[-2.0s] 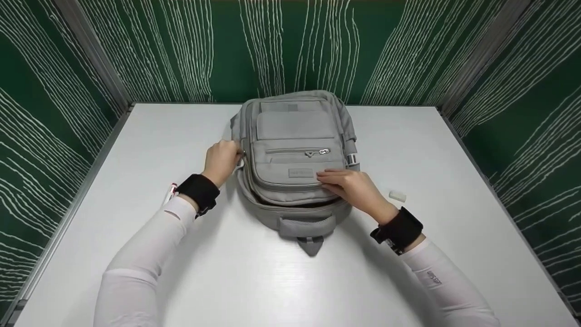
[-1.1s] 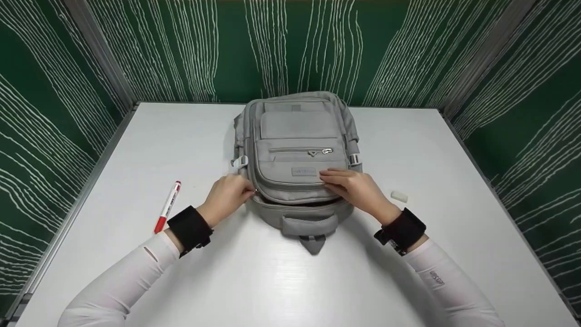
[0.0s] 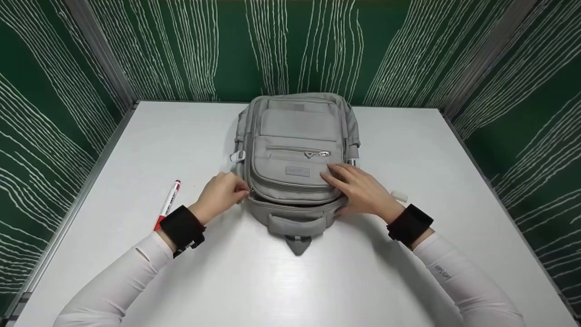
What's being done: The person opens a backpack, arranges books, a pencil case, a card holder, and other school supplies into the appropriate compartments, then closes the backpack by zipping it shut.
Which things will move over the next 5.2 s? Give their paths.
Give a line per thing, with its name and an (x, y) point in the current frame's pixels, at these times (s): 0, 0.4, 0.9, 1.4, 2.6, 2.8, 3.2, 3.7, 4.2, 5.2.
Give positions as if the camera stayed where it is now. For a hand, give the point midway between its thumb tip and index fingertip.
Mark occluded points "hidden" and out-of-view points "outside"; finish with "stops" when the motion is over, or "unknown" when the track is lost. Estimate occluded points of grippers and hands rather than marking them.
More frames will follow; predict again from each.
gray backpack: (296, 163) (295, 161) (296, 159) (297, 158) (295, 156) (296, 157) (295, 157) (289, 156) (287, 156) (281, 161)
right hand: (340, 193) (320, 197) (297, 196) (305, 194) (336, 163) (333, 165) (324, 170) (309, 173) (351, 169) (344, 189)

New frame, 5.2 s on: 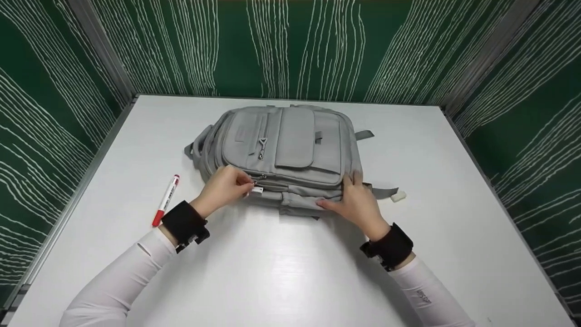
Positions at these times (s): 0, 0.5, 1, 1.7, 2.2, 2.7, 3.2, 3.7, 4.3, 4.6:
gray backpack: (280, 157) (277, 159) (277, 159) (278, 159) (282, 157) (284, 161) (288, 162) (290, 162) (297, 163) (299, 162)
left hand: (265, 183) (276, 187) (283, 188) (257, 150) (268, 174) (290, 198) (255, 168) (260, 172) (285, 181) (291, 182)
right hand: (343, 186) (335, 191) (337, 189) (312, 192) (339, 180) (358, 159) (317, 170) (297, 190) (343, 178) (351, 173)

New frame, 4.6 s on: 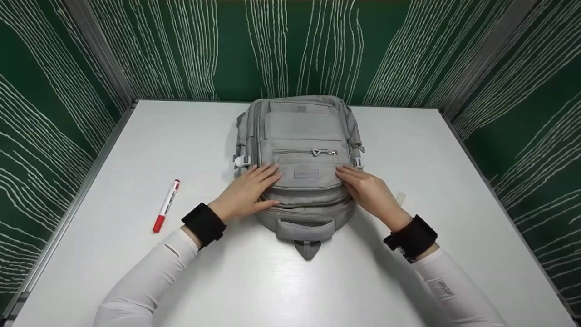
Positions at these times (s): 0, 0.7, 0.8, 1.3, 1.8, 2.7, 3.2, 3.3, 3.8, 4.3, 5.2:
gray backpack: (300, 165) (300, 165) (300, 165) (300, 165) (299, 165) (299, 166) (299, 165) (300, 165) (299, 165) (300, 166) (311, 162)
left hand: (292, 186) (297, 170) (297, 165) (294, 159) (294, 160) (294, 160) (294, 162) (294, 162) (290, 172) (291, 175) (320, 180)
right hand: (352, 176) (364, 153) (362, 152) (364, 154) (373, 164) (367, 198) (345, 205) (340, 206) (335, 205) (334, 204) (345, 205)

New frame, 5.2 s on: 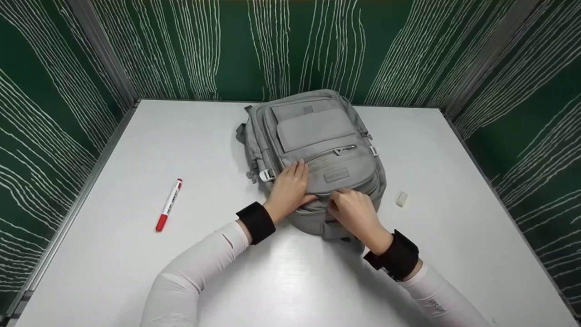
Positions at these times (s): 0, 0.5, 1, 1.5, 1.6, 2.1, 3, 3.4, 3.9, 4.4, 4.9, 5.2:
left hand: (323, 179) (289, 157) (272, 148) (274, 166) (274, 172) (289, 186) (261, 156) (262, 160) (263, 177) (264, 174) (284, 179) (294, 188)
right hand: (347, 203) (347, 203) (348, 203) (351, 202) (355, 201) (359, 201) (363, 201) (360, 201) (336, 201) (311, 195) (329, 170) (347, 157)

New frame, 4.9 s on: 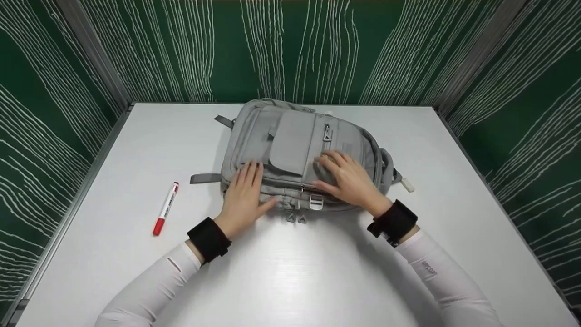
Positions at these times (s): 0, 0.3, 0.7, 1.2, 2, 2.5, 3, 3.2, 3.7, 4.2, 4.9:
left hand: (281, 180) (292, 189) (291, 188) (279, 175) (276, 151) (302, 179) (295, 180) (290, 176) (284, 172) (282, 173) (249, 185)
right hand: (326, 170) (343, 157) (342, 162) (330, 179) (312, 190) (345, 155) (341, 163) (337, 166) (334, 171) (326, 185) (328, 165)

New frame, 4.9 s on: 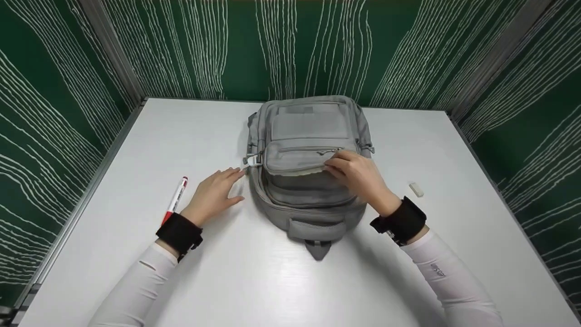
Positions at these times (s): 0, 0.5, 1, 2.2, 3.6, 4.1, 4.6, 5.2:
red and white marker: (174, 201) (174, 201) (179, 204) (268, 185) hidden hidden hidden hidden
left hand: (256, 183) (202, 198) (184, 216) (266, 186) (307, 151) (292, 165) (284, 155) (306, 167)
right hand: (337, 165) (341, 152) (341, 152) (340, 153) (345, 150) (344, 157) (342, 172) (345, 174)

